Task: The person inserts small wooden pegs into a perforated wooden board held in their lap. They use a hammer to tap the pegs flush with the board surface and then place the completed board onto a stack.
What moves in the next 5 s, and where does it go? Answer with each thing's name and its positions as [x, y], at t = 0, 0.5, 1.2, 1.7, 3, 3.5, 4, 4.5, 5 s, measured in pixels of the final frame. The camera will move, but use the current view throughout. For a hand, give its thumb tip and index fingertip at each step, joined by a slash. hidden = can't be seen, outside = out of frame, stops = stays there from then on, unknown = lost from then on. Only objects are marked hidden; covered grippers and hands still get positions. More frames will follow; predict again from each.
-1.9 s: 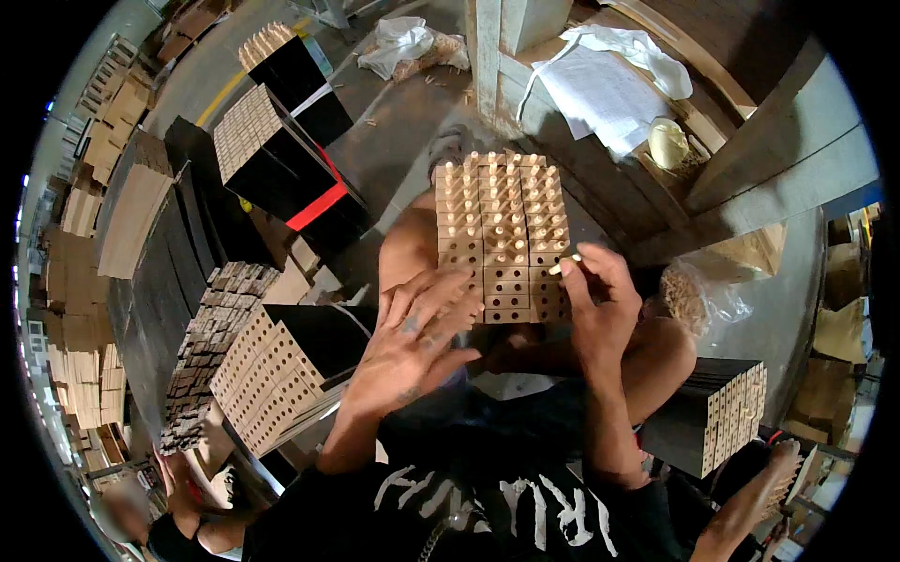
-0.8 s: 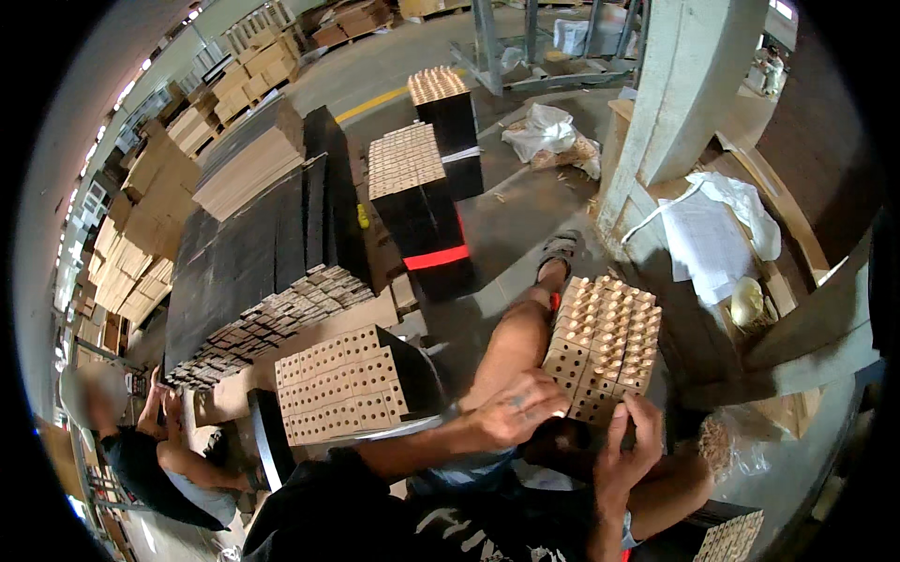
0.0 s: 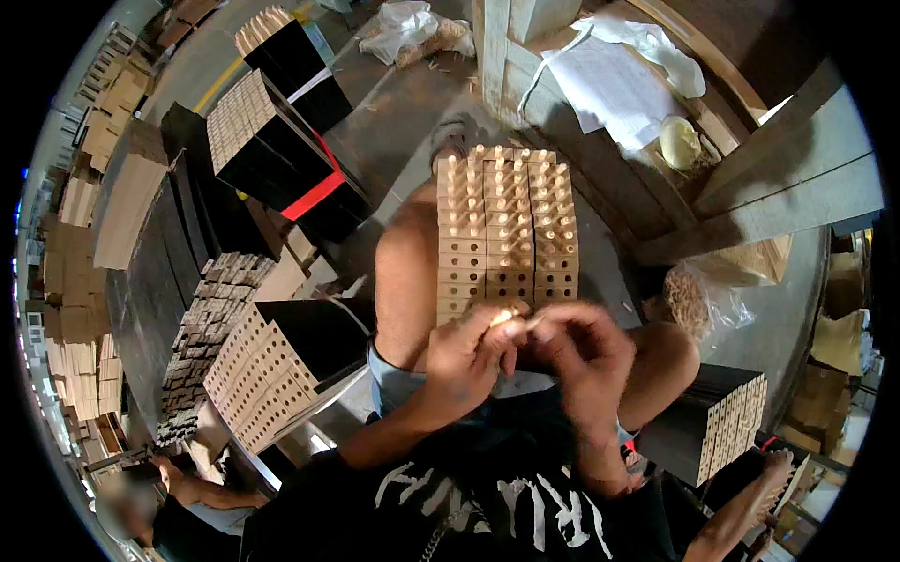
small wooden peg: [502, 318] [428, 292] [510, 328] [492, 309] hidden [586, 318] [563, 269] hidden hidden
left hand: [506, 322]/[515, 308] [439, 300]/[455, 288] [508, 342]/[523, 327] [495, 326]/[512, 308] [499, 398]/[506, 390] [521, 387]/[521, 376] [409, 332]/[431, 341] [419, 303]/[423, 299] [414, 318]/[414, 315]
right hand: [554, 321]/[558, 308] [573, 275]/[576, 262] [582, 301]/[578, 271] [574, 272]/[585, 265] [515, 412]/[516, 386] [602, 316]/[609, 303] [575, 288]/[575, 276] [642, 328]/[650, 316] [713, 299]/[712, 307]

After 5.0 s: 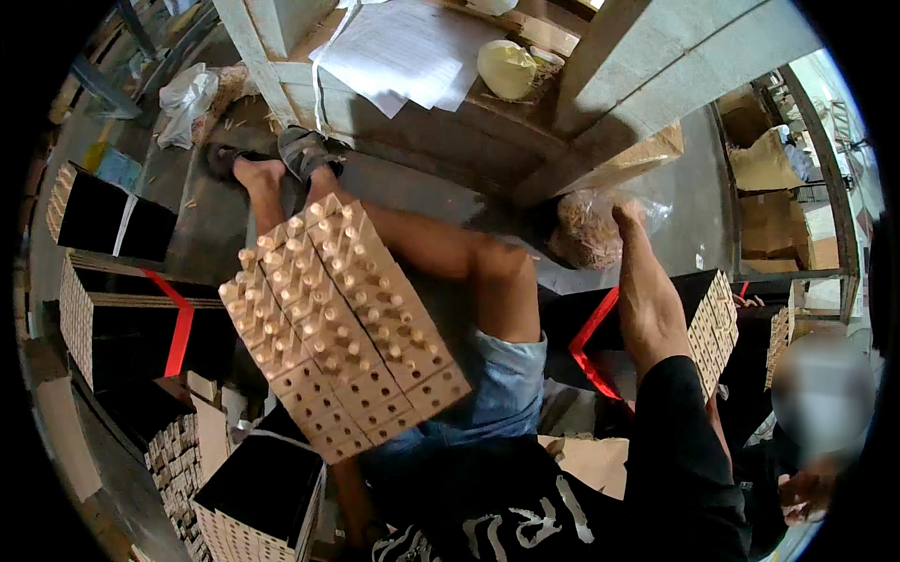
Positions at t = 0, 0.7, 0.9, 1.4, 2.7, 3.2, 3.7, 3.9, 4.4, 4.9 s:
bundle of perforated wooden boards: [342, 327] [342, 327] [342, 327] [342, 327] [342, 327] [342, 327] [342, 327] [342, 327] [327, 336] [323, 333]
handful of wooden pegs: hidden hidden hidden hidden [335, 313] [305, 312] stops
small wooden peg: hidden hidden hidden hidden hidden hidden [468, 291] [325, 351] [293, 360] hidden
left hand: [330, 401]/[329, 395] [328, 386]/[321, 378] [328, 388]/[319, 377] [345, 393]/[339, 381] [277, 384]/[273, 360] [367, 375]/[335, 341] [366, 371]/[358, 349] [222, 424]/[228, 410] [276, 395]/[262, 381] [277, 402]/[265, 390]
right hand: [608, 197]/[611, 205] [579, 203]/[580, 207] [585, 199]/[585, 205] [605, 182]/[603, 183] [329, 291]/[296, 280] [466, 208]/[465, 217] [485, 284]/[479, 275] [353, 342]/[341, 327] [311, 349]/[303, 346] [334, 367]/[307, 364]

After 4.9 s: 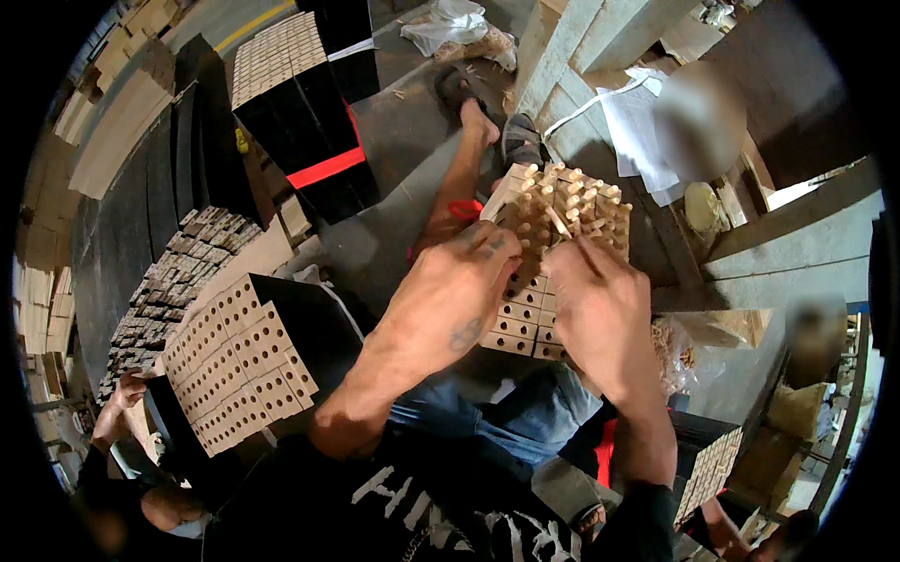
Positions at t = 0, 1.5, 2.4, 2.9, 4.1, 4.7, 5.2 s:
bundle of perforated wooden boards: [551, 264] [565, 276] [565, 274] [561, 265] [562, 273] [573, 273] [560, 271]
small wooden peg: hidden hidden hidden hidden hidden [652, 293] [539, 301]
left hand: [502, 272]/[506, 257] [520, 284]/[553, 256] [550, 206]/[551, 184] [518, 290]/[511, 272] [539, 269]/[506, 231] [550, 282]/[567, 245] [509, 261]/[506, 250]
right hand: [564, 287]/[561, 268] [604, 239]/[610, 234] [565, 292]/[573, 281] [548, 294]/[560, 297] [601, 279]/[601, 261] [653, 296]/[652, 274] [553, 301]/[568, 294]

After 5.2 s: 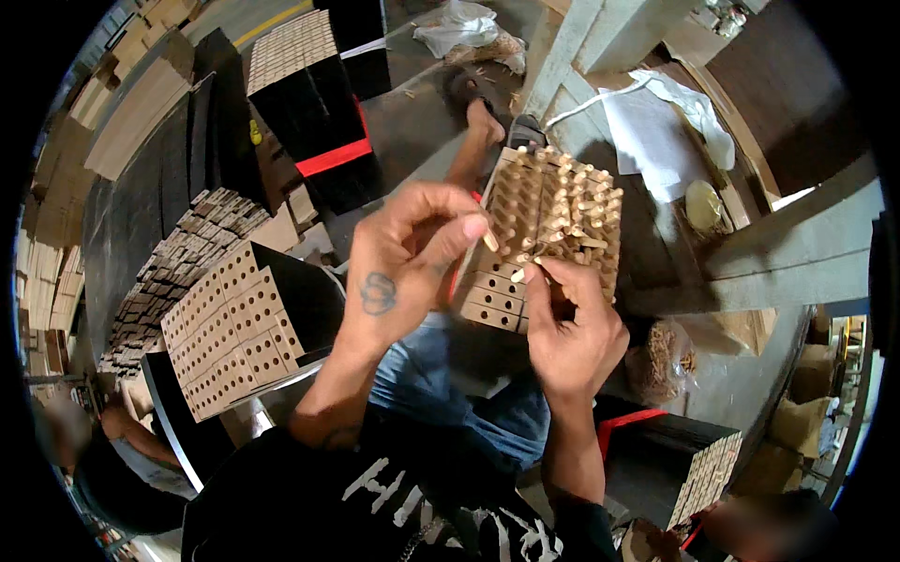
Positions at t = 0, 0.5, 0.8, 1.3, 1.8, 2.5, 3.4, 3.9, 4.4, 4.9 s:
bundle of perforated wooden boards: [541, 244] [552, 215] [554, 215] [550, 212] [555, 215] [543, 243] [544, 242] [546, 243] [545, 235] [550, 232]
left hand: [484, 223]/[482, 215] [495, 275]/[501, 257] [490, 275]/[498, 258] [483, 282]/[502, 264] [482, 287]/[506, 263] [463, 278]/[483, 252] [513, 277]/[494, 200] [519, 284]/[499, 207] [522, 289]/[510, 214] [516, 283]/[501, 212]
right hand: [534, 275]/[549, 267] [528, 289]/[531, 275] [588, 277]/[594, 254] [607, 238]/[610, 206] [538, 301]/[551, 283] [521, 280]/[528, 271] [560, 283]/[561, 265] [529, 292]/[540, 281] [537, 315]/[531, 290] [540, 341]/[527, 295]

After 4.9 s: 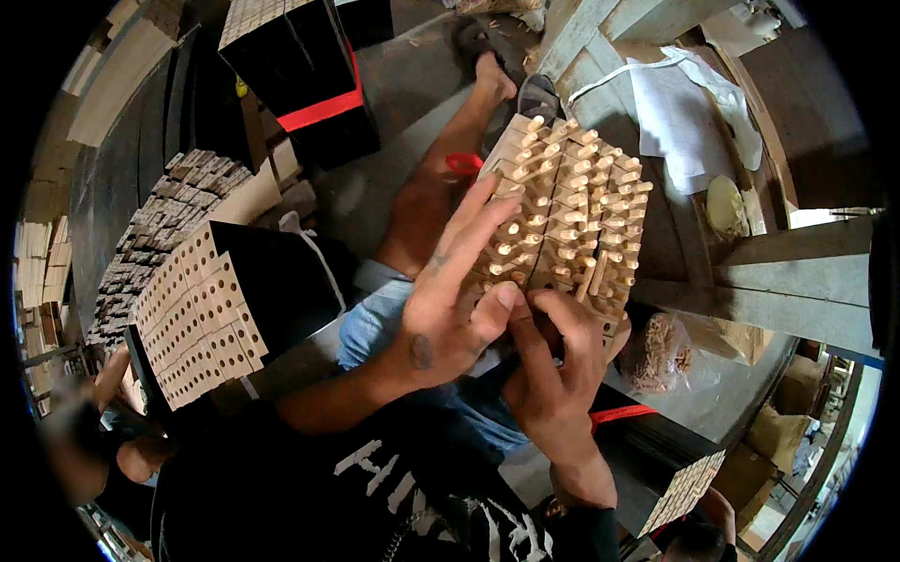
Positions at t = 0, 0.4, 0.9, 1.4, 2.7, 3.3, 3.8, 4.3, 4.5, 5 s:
left hand: [512, 291]/[501, 197] [498, 280]/[487, 202] [461, 336]/[465, 231] [460, 326]/[460, 234] [500, 300]/[483, 217] [515, 317]/[501, 220] [451, 290]/[468, 217] [437, 287]/[454, 210] [436, 286]/[450, 213] [448, 288]/[456, 224]
right hand: [533, 348]/[524, 300] [632, 217]/[633, 179] [530, 308]/[557, 296] [470, 326]/[471, 303] [596, 224]/[598, 172] [619, 235]/[624, 207] [541, 320]/[551, 308] [548, 318]/[568, 302] [599, 299]/[616, 251] [581, 343]/[591, 332]

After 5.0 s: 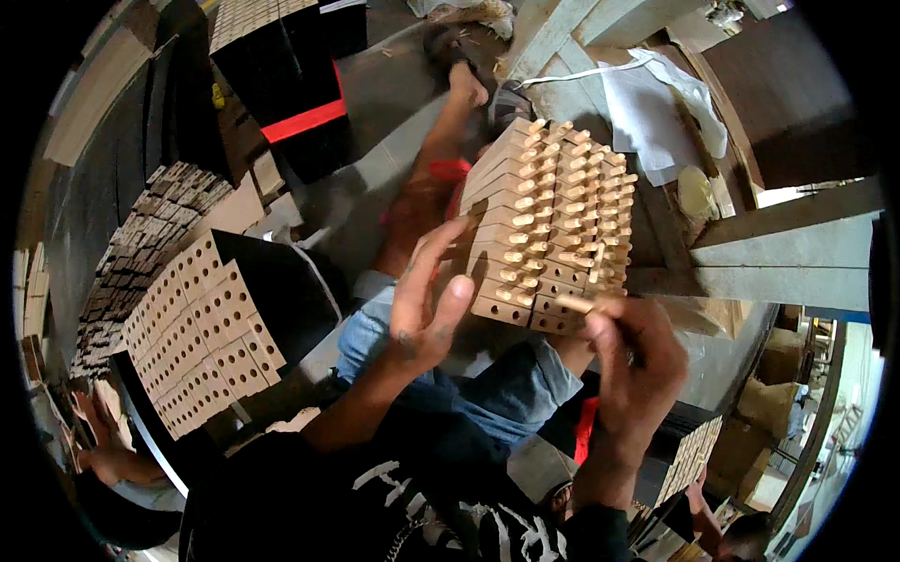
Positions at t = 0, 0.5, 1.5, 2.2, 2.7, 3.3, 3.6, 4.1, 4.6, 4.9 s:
small wooden peg: [574, 302] [504, 313] [499, 311] [499, 311] hidden hidden hidden hidden hidden hidden
small wooden peg: [599, 257] [599, 257] [596, 264] [525, 318] hidden hidden hidden hidden hidden hidden
handful of wooden pegs: hidden hidden hidden hidden hidden hidden hidden hidden [707, 262] [603, 232]
left hand: [465, 280]/[462, 221] [456, 274]/[460, 223] [447, 275]/[445, 215] [447, 265]/[444, 214] [360, 241]/[364, 223] [395, 254]/[394, 253] [397, 259]/[391, 252] [391, 254]/[391, 250] [384, 236]/[410, 216] [443, 241]/[465, 217]
right hand: [592, 319]/[600, 308] [529, 328]/[528, 316] [597, 284]/[606, 247] [534, 344]/[528, 332] [689, 299]/[687, 293] [640, 374]/[638, 379] [639, 364]/[636, 371] [646, 344]/[643, 357] [717, 254]/[709, 243] [624, 237]/[622, 201]

